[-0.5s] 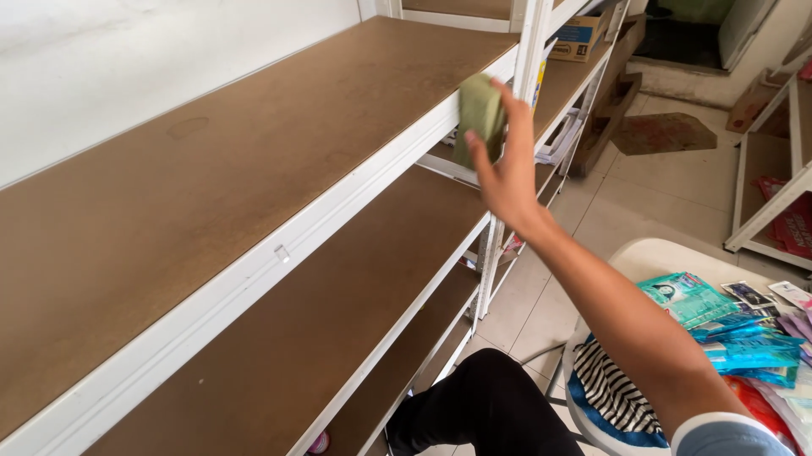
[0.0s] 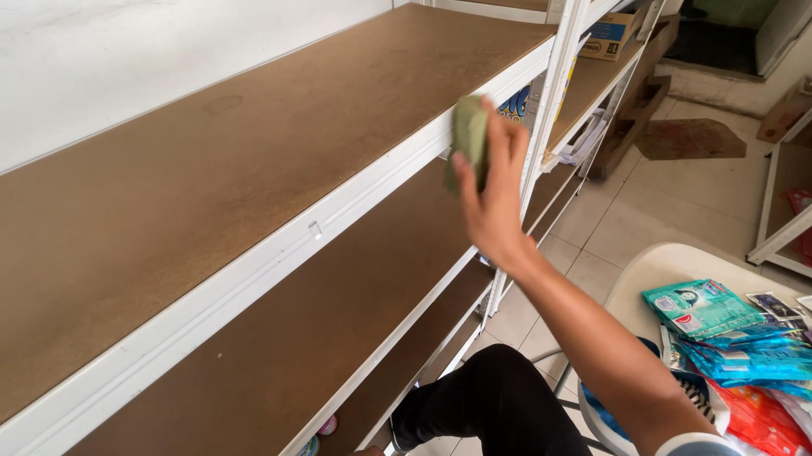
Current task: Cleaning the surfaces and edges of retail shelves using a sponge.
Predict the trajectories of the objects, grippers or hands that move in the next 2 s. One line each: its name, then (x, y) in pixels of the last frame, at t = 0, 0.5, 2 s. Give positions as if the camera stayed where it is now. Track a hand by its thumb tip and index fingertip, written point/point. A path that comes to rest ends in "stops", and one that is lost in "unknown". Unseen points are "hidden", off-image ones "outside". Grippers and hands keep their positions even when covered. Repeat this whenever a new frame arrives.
green sponge: (468, 142) (475, 139) (242, 317)
right hand: (464, 156)/(490, 99) (464, 154)/(494, 125) (263, 355)/(252, 312)

